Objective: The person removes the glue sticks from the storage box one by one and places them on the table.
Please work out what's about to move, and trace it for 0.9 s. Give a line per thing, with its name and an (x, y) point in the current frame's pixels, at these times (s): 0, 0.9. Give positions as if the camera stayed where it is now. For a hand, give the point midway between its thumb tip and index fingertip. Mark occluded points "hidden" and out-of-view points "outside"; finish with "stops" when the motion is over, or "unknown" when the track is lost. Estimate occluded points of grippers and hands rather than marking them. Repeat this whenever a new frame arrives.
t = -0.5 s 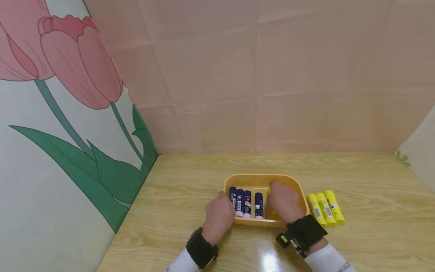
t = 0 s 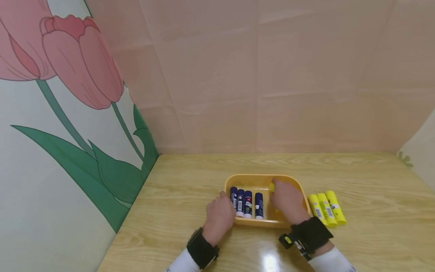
yellow glue stick: (275, 198) (282, 193)

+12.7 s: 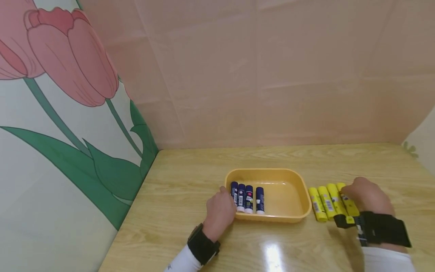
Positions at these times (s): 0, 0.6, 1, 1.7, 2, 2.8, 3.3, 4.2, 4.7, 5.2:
left hand: (238, 194) (238, 194) (238, 194) (238, 195) (238, 196) (238, 194) (244, 189) (273, 197) (276, 197) (279, 196)
right hand: (361, 193) (361, 193) (361, 189) (325, 182) (320, 183) (317, 184) stops

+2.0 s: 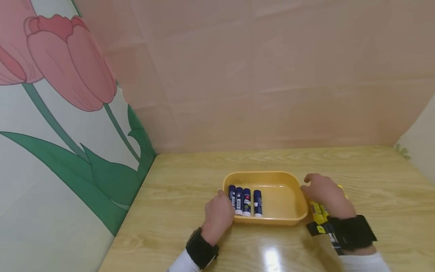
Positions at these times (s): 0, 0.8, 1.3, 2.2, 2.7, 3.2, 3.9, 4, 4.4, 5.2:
dark blue glue stick: (258, 203) (258, 203) (258, 203) hidden hidden hidden (257, 196) (256, 197) (253, 197) (232, 193)
left hand: (236, 198) (236, 197) (242, 191) (271, 199) (273, 199) (276, 198) (269, 190) (269, 190) (266, 189) (245, 180)

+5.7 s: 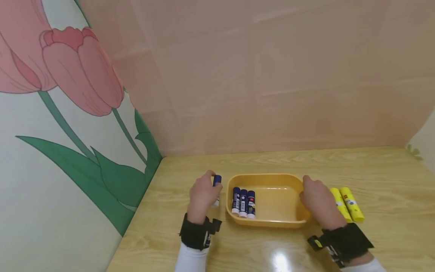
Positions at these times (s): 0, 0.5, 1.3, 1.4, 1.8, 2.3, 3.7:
dark blue glue stick: (217, 190) (215, 194) (214, 198) (214, 199) (215, 201) (215, 201) hidden
left hand: (229, 179) (227, 184) (227, 189) stops

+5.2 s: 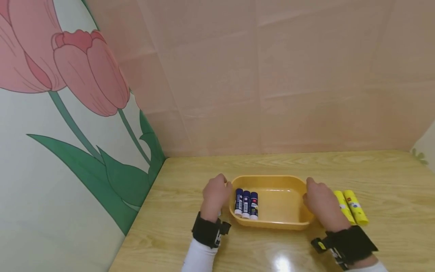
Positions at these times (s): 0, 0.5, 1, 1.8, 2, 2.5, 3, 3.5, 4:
dark blue glue stick with red logo: (254, 206) (254, 206) hidden hidden hidden hidden hidden (262, 200) (256, 198)
left hand: (239, 183) (262, 195) (272, 208) (272, 201) (277, 201) (280, 201) (278, 197) (277, 197) (271, 190)

